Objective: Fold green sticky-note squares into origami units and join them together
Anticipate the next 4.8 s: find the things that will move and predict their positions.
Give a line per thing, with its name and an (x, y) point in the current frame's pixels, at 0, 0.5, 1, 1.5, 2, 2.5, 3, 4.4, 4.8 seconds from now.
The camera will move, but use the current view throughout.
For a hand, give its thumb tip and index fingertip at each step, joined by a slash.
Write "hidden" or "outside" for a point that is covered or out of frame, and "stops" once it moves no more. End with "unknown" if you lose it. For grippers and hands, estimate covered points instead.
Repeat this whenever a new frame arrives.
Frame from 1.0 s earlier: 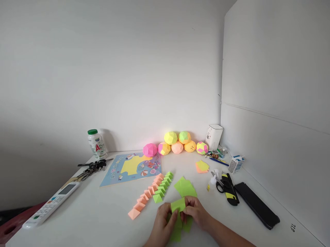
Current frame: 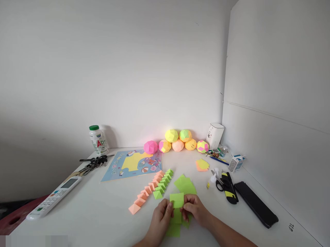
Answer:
left hand: (172, 201)/(170, 214) (175, 202)/(172, 215) (174, 201)/(173, 211) (178, 207)/(177, 207) (173, 201)/(174, 209) (172, 200)/(172, 210) (171, 199)/(172, 205) (172, 201)/(172, 210) (173, 202)/(175, 209)
right hand: (184, 207)/(183, 210) (180, 203)/(183, 205) (178, 210)/(181, 212) (179, 204)/(183, 208) (179, 206)/(181, 209) (182, 201)/(180, 200) (178, 213)/(174, 203) (178, 211)/(177, 214) (179, 204)/(179, 208)

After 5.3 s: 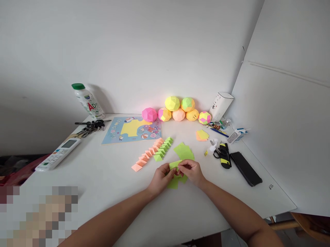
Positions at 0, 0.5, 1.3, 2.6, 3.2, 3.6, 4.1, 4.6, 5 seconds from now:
left hand: (177, 169)/(175, 173) (176, 168)/(171, 175) (176, 168)/(174, 173) (172, 172)/(174, 174) (173, 167)/(168, 174) (172, 166)/(168, 174) (173, 168)/(170, 169) (172, 166)/(172, 162) (175, 168)/(176, 165)
right hand: (179, 167)/(180, 168) (179, 166)/(180, 168) (179, 167)/(180, 161) (181, 173)/(179, 171) (182, 167)/(181, 169) (182, 163)/(182, 166) (181, 164)/(183, 169) (180, 166)/(178, 162) (181, 165)/(179, 161)

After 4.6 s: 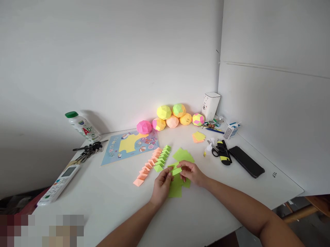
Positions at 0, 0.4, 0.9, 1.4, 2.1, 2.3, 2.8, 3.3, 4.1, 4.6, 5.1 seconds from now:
green sticky-note square: (176, 169) (178, 170) (178, 174) (177, 175) (176, 174) (176, 174) (176, 174) (176, 175) (178, 177) (176, 174) (175, 174)
left hand: (172, 172)/(173, 169) (175, 174)/(177, 171) (176, 174)/(180, 175) (175, 175)/(174, 170) (175, 178)/(177, 168) (177, 178)/(178, 169) (178, 177)/(180, 173) (177, 177)/(180, 172) (178, 177)/(181, 176) (176, 176)/(177, 173) (176, 176)/(176, 171)
right hand: (180, 171)/(178, 168) (180, 170)/(179, 166) (180, 172)/(180, 173) (178, 173)/(179, 175) (179, 176)/(180, 176) (179, 175)/(180, 175) (179, 173)/(178, 171) (179, 173)/(179, 172) (180, 172)/(179, 173) (180, 171)/(180, 170) (178, 173)/(176, 172)

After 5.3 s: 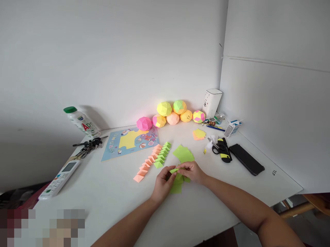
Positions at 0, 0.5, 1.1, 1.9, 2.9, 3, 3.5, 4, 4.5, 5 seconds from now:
left hand: (176, 173)/(175, 168) (176, 172)/(176, 171) (175, 172)/(174, 175) (176, 172)/(174, 174) (174, 171)/(170, 177) (173, 170)/(169, 176) (175, 171)/(174, 174) (177, 173)/(176, 177) stops
right hand: (178, 171)/(176, 169) (179, 171)/(178, 173) (179, 171)/(179, 174) (178, 172)/(176, 174) (178, 171)/(179, 174) (179, 170)/(179, 173) (180, 169)/(180, 173) (179, 173)/(180, 175) (181, 170)/(183, 170) (181, 172)/(183, 173)

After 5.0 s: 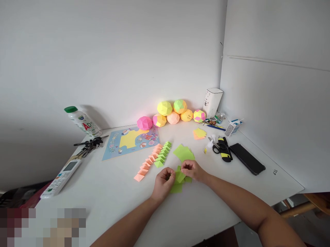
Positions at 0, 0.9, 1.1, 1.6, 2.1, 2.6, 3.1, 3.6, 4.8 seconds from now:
left hand: (176, 173)/(174, 176) (175, 170)/(172, 167) (175, 169)/(171, 166) (175, 171)/(172, 167) (175, 171)/(173, 168) (175, 171)/(173, 168) stops
right hand: (181, 171)/(184, 173) (181, 165)/(182, 169) (181, 165)/(181, 169) (181, 165)/(180, 167) stops

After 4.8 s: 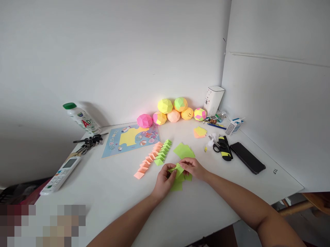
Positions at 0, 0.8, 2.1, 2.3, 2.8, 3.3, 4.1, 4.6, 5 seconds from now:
left hand: (177, 170)/(175, 168) (176, 170)/(174, 168) (173, 170)/(170, 165) (174, 171)/(172, 166) (177, 172)/(176, 163) (176, 171)/(176, 164) (177, 171)/(177, 164) (179, 173)/(181, 167) (178, 171)/(182, 169)

